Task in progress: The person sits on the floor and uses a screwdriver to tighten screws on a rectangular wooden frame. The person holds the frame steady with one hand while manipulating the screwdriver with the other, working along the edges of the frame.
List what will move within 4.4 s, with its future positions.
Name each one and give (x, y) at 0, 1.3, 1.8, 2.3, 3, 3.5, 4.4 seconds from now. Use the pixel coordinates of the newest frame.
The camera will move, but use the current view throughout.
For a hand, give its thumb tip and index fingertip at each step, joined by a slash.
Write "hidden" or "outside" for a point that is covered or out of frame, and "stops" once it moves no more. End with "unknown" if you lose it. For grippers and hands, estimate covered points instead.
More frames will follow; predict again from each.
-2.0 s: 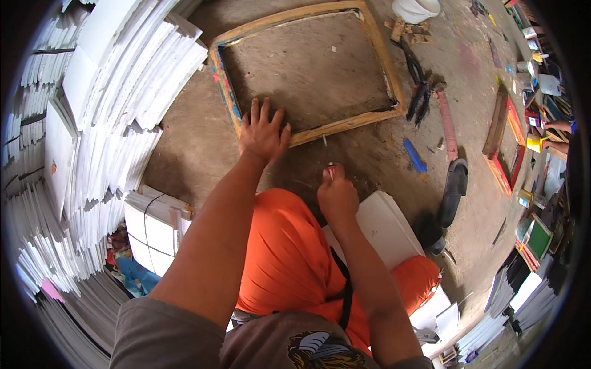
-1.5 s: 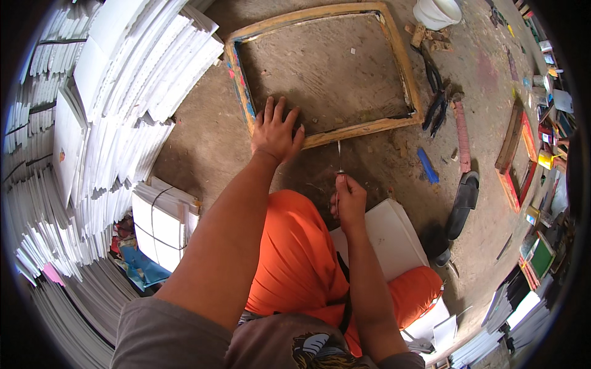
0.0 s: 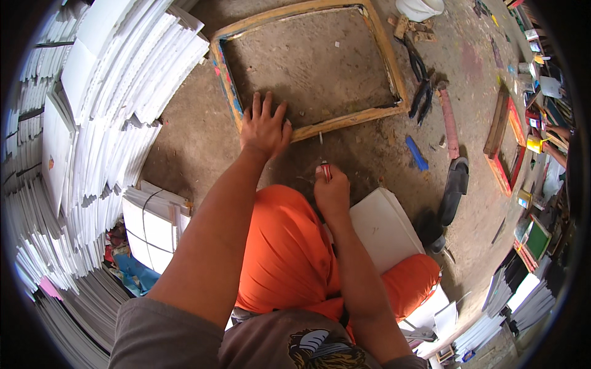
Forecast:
rectangular bare wooden frame: (309, 70) (308, 71) (308, 70) (308, 68) (308, 68) (308, 67) (328, 58)
red-handled screwdriver: (326, 168) (328, 166) (327, 168) (322, 170) (321, 169) (327, 172) (378, 207)
left hand: (287, 122)/(282, 101) (288, 123)/(284, 102) (287, 123)/(283, 102) (285, 123)/(281, 102) (284, 123)/(281, 102) (293, 126)/(282, 108) (333, 124)/(308, 117)
right hand: (318, 168)/(322, 170) (323, 171)/(331, 174) (321, 170)/(329, 176) (315, 169)/(319, 174) (313, 168)/(311, 177) (329, 165)/(315, 171) (382, 203)/(367, 204)

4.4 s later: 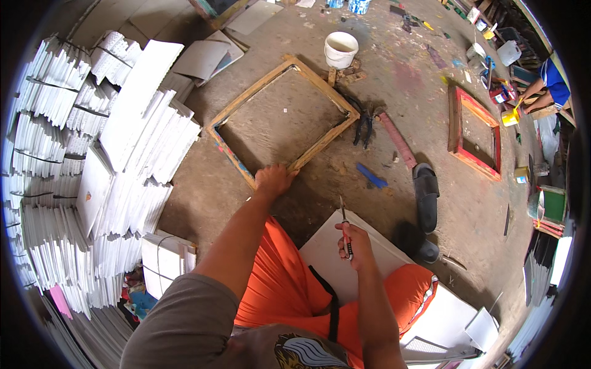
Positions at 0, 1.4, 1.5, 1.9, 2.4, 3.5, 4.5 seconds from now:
red-handled screwdriver: (345, 228) (323, 189) stops
left hand: (297, 171)/(280, 171) (274, 162)/(267, 165) (274, 162)/(267, 166) (275, 162)/(267, 168) (276, 165)/(270, 170) stops
right hand: (347, 222)/(336, 228) (323, 195)/(323, 182) (321, 194)/(321, 181) (320, 193)/(320, 180) (320, 195)/(320, 183) (319, 192)/(316, 186) (318, 194)/(320, 183)

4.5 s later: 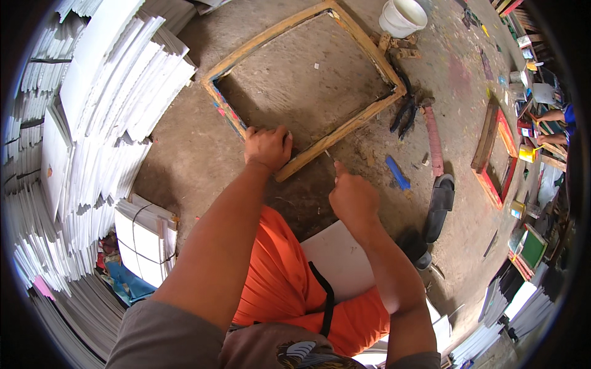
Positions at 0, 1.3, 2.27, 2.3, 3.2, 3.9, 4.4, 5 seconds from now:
red-handled screwdriver: (338, 179) (333, 183) (333, 183) (332, 183) (327, 189) (331, 185) (331, 184) (328, 188)
right hand: (337, 183)/(339, 167) (331, 189)/(333, 173) (330, 190)/(333, 173) (330, 191)/(333, 174) (331, 186)/(325, 174) (329, 189)/(331, 174) (327, 188)/(330, 173) (338, 183)/(324, 176)

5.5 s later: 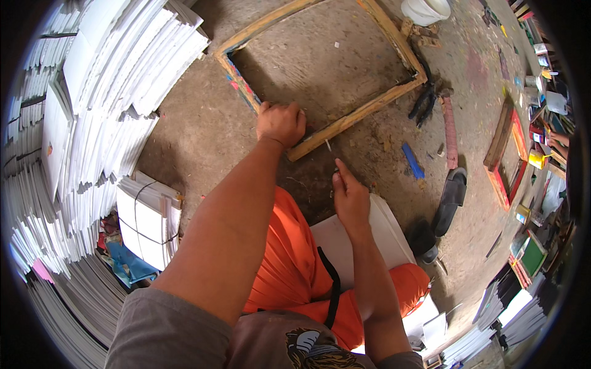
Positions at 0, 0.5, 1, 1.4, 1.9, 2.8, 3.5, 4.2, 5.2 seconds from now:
rectangular bare wooden frame: (320, 65) (321, 64) (321, 65) (320, 63) (318, 64) (313, 57) (306, 47) stops
red-handled screwdriver: (338, 172) (338, 171) (339, 171) (338, 171) (335, 176) (358, 201) (339, 162) (343, 153) (344, 153)
left hand: (301, 113)/(294, 115) (301, 113)/(295, 116) (302, 113)/(295, 117) (301, 115)/(294, 118) (299, 115)/(293, 117) (281, 160)/(278, 132) (280, 73)/(266, 70) stops
right hand: (336, 177)/(338, 161) (336, 176)/(338, 160) (336, 180)/(340, 162) (336, 177)/(338, 164) (340, 168)/(331, 160) (364, 195)/(357, 183) (338, 169)/(339, 153) (341, 157)/(341, 144) (344, 158)/(342, 143)

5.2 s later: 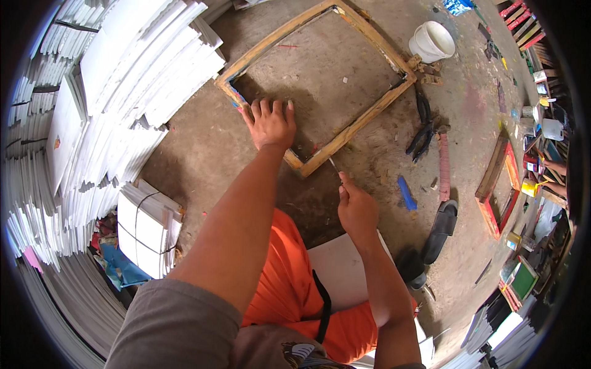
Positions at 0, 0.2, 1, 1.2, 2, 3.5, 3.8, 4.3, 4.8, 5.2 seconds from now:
red-handled screwdriver: (343, 184) (342, 184) (342, 182) (341, 182) (337, 188) (331, 194) (333, 192) stops
right hand: (342, 189)/(342, 174) (341, 191)/(343, 175) (340, 189)/(339, 174) (339, 188)/(341, 172) (336, 194)/(336, 179) (335, 188)/(327, 181) (331, 194)/(333, 179) stops

